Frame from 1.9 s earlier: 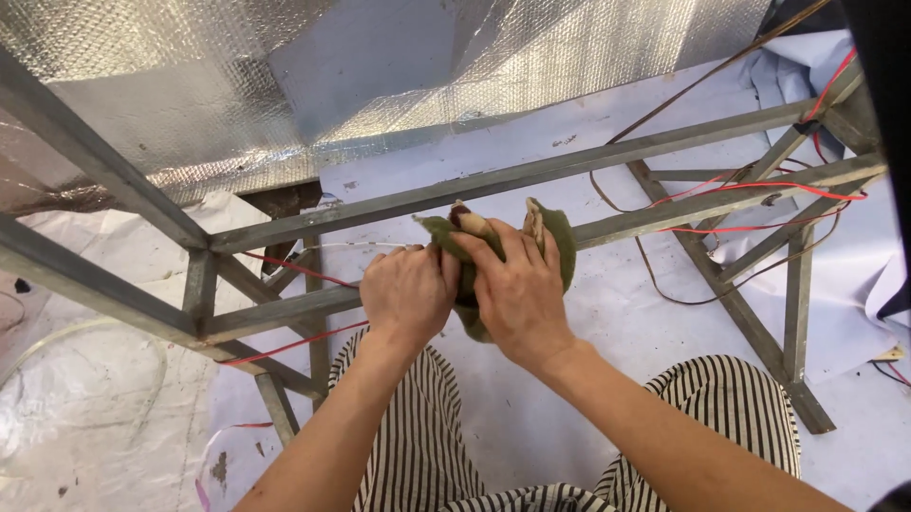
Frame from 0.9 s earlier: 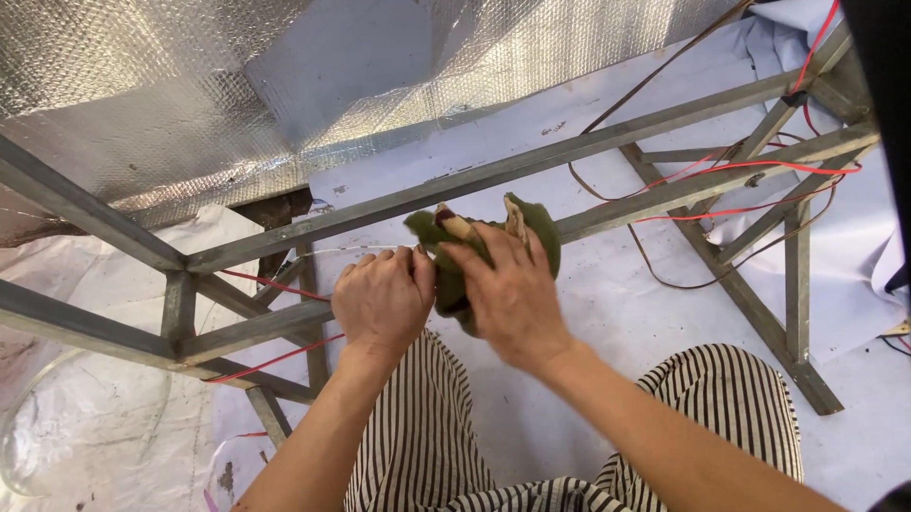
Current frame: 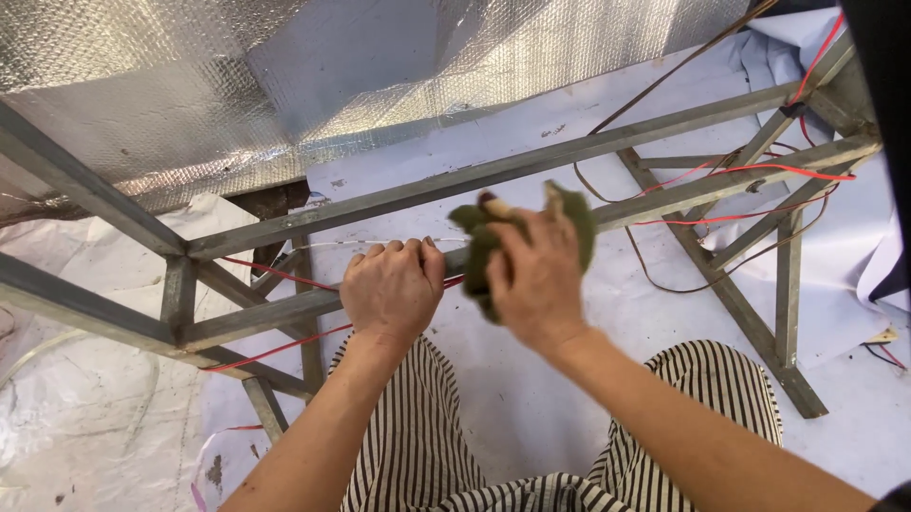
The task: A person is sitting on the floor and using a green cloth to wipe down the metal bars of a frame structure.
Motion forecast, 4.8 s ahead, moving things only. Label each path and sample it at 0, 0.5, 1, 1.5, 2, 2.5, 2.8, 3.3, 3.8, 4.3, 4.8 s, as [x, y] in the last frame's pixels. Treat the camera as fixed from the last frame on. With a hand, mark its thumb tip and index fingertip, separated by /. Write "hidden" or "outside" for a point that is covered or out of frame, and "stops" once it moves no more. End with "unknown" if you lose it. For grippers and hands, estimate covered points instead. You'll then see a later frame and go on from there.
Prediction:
green and tan cloth: [517, 247] [596, 232] [618, 230] [520, 374] [497, 276] [621, 324] [735, 276] [466, 307] [628, 245] [599, 251] [640, 231]
left hand: [425, 244]/[417, 264] [425, 248]/[417, 276] [420, 249]/[416, 283] [418, 243]/[411, 277] [416, 249]/[412, 282] [419, 249]/[413, 280] [420, 239]/[409, 283] [414, 249]/[409, 278] [416, 247]/[412, 282] [418, 247]/[413, 279] [581, 210]/[550, 239]
right hand: [491, 255]/[487, 228] [582, 229]/[570, 193] [611, 224]/[604, 204] [535, 348]/[518, 330] [497, 265]/[486, 225] [643, 301]/[635, 271] [791, 249]/[777, 226] [472, 304]/[446, 256] [642, 239]/[635, 199] [616, 250]/[604, 204] [656, 225]/[638, 180]

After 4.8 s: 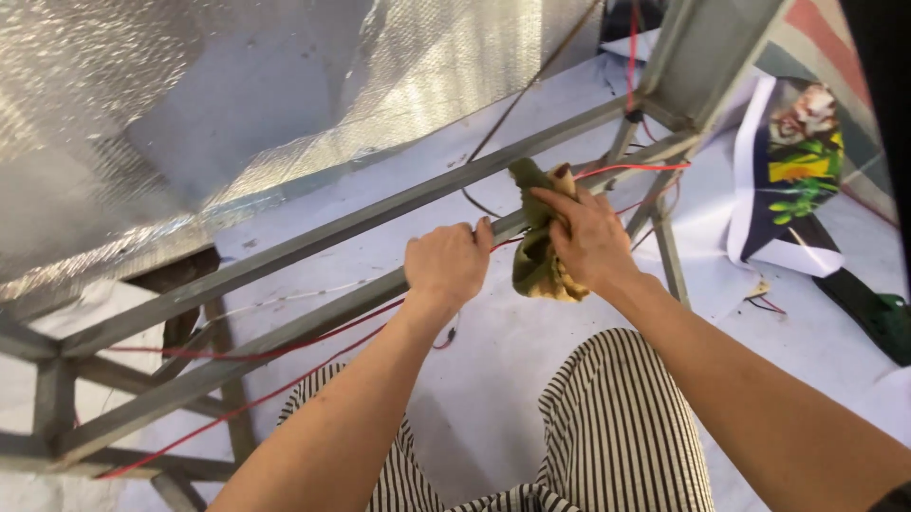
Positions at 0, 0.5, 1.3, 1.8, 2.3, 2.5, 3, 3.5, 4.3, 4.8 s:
green and tan cloth: [544, 235] [553, 236] [538, 248] [553, 237] [559, 239] [545, 244] [505, 273] [440, 310] [365, 356] [320, 382]
left hand: [484, 227]/[466, 258] [489, 225]/[467, 253] [488, 224]/[469, 253] [492, 223]/[469, 240] [440, 288]/[405, 275] [442, 287]/[409, 284] [445, 286]/[408, 295] [436, 291]/[409, 294] [316, 345]/[313, 347] [308, 339]/[306, 347]
right hand: [556, 227]/[532, 189] [569, 236]/[549, 197] [548, 243]/[524, 204] [566, 229]/[544, 192] [574, 231]/[553, 197] [555, 243]/[540, 199] [520, 276]/[495, 230] [456, 314]/[425, 266] [379, 356]/[350, 306] [336, 383]/[303, 332]

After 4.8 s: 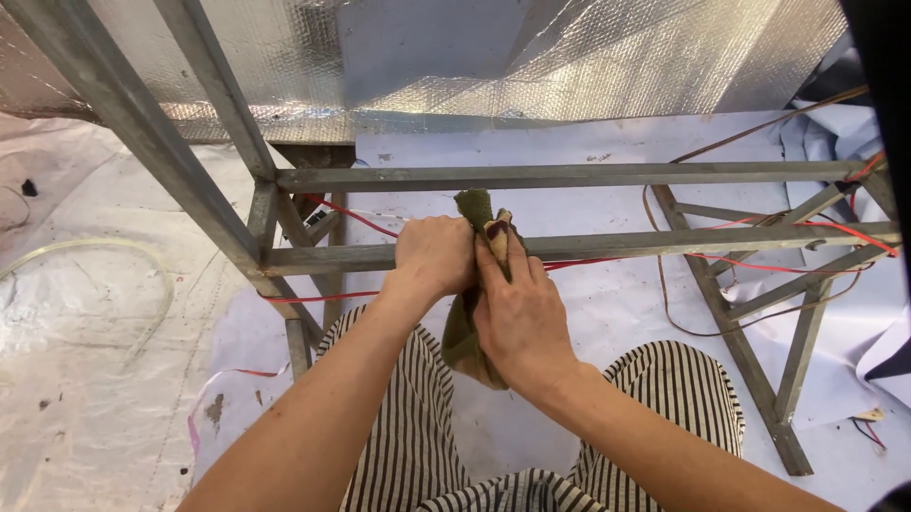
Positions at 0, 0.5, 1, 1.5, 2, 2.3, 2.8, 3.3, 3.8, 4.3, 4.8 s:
green and tan cloth: [474, 290] [487, 287] [593, 277] [489, 286] [549, 278] [643, 266] [652, 256] [556, 275] [563, 272] [666, 264] [721, 269]
left hand: [460, 251]/[453, 257] [468, 246]/[452, 261] [454, 258]/[452, 265] [467, 245]/[449, 268] [463, 260]/[459, 254] [468, 263]/[465, 244] [473, 264]/[471, 241] [475, 262]/[474, 243] [478, 256]/[475, 243] [482, 289]/[470, 231] [691, 267]/[686, 231]
right hand: [487, 297]/[478, 240] [504, 295]/[486, 241] [604, 286]/[594, 233] [503, 293]/[482, 237] [563, 288]/[547, 232] [656, 279]/[647, 222] [663, 272]/[662, 213] [578, 302]/[541, 232] [584, 288]/[552, 230] [670, 289]/[673, 223] [724, 296]/[737, 228]

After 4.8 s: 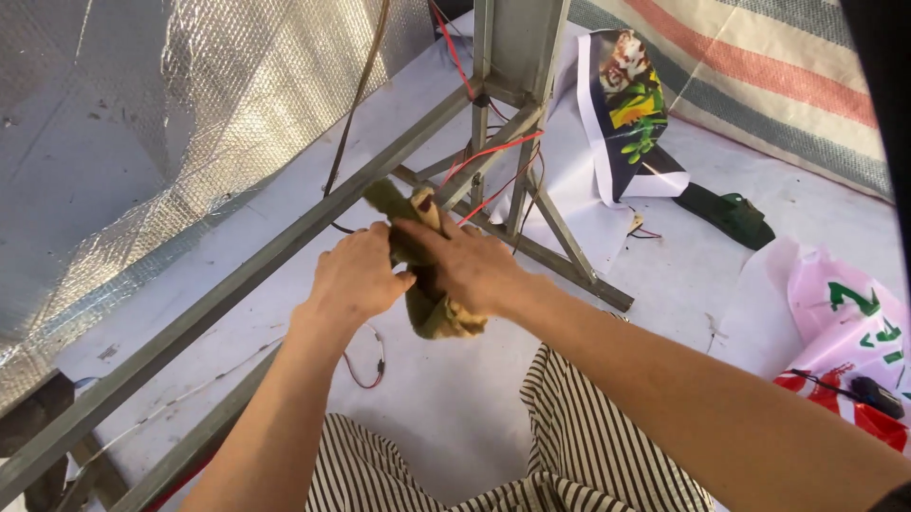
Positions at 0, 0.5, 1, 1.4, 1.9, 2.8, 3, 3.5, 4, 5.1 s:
green and tan cloth: [426, 262] [456, 236] [453, 239] [444, 251] [373, 317] [293, 401] [265, 433] [206, 510] outside [217, 496]
left hand: [407, 276]/[383, 247] [440, 242]/[411, 213] [434, 241]/[410, 229] [428, 271]/[400, 222] [316, 367]/[291, 326] [260, 388]/[248, 349] [210, 479]/[173, 414] [154, 493]/[168, 483] [148, 501]/[158, 492] [168, 499]/[165, 478]
right hand: [446, 279]/[406, 222] [474, 242]/[441, 195] [474, 241]/[439, 193] [465, 252]/[427, 209] [401, 319]/[347, 275] [315, 408]/[252, 353] [286, 436]/[218, 383] outside/[159, 470] outside/[143, 473] [247, 486]/[173, 455]

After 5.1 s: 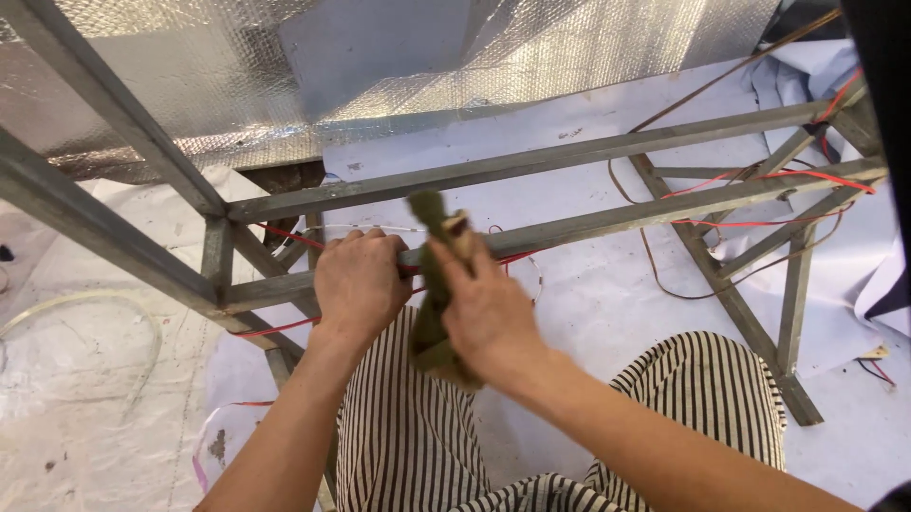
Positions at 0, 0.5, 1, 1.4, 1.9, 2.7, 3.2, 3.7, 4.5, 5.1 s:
green and tan cloth: [441, 292] [506, 277] [596, 245] [652, 220] [714, 203] [711, 208] [598, 244] [570, 254] [432, 294] [518, 243]
left hand: [393, 272]/[398, 257] [398, 269]/[402, 252] [516, 269]/[519, 207] [613, 225]/[614, 200] [623, 221]/[611, 202] [626, 229]/[617, 193] [443, 289]/[438, 223] [414, 273]/[416, 258] [400, 263]/[405, 267] [410, 270]/[412, 264]
right hand: [461, 300]/[435, 242] [525, 284]/[494, 228] [617, 258]/[593, 201] [671, 233]/[652, 182] [727, 215]/[716, 165] [730, 212]/[721, 171] [615, 250]/[608, 205] [578, 261]/[578, 216] [450, 313]/[423, 239] [542, 228]/[497, 183]

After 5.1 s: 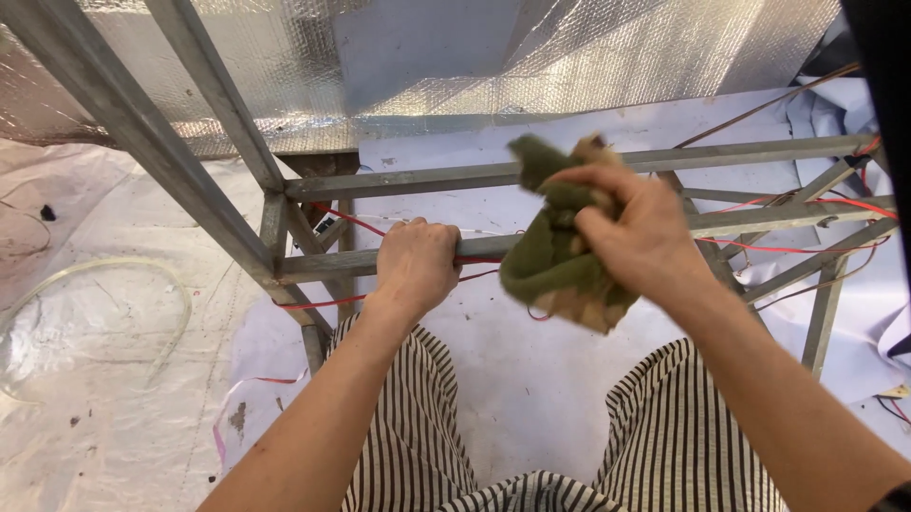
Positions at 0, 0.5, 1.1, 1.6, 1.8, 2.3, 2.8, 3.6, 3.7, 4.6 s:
green and tan cloth: [565, 239] [517, 227] [593, 198] [561, 216] [565, 224] [526, 235] [528, 227] [488, 235] [473, 230] [382, 183]
left hand: [446, 261]/[448, 255] [455, 267]/[446, 182] [456, 268]/[448, 195] [455, 269]/[446, 188] [455, 270]/[443, 190] [452, 270]/[442, 192] [450, 271]/[440, 193] [453, 259]/[446, 234] [447, 260]/[446, 245] [442, 246]/[445, 258]
right hand: [591, 226]/[550, 179] [522, 216]/[492, 176] [595, 174]/[585, 156] [569, 201]/[543, 167] [579, 205]/[561, 179] [533, 217]/[500, 183] [537, 214]/[515, 174] [487, 209]/[447, 180] [464, 202]/[421, 184] [371, 205]/[318, 190]

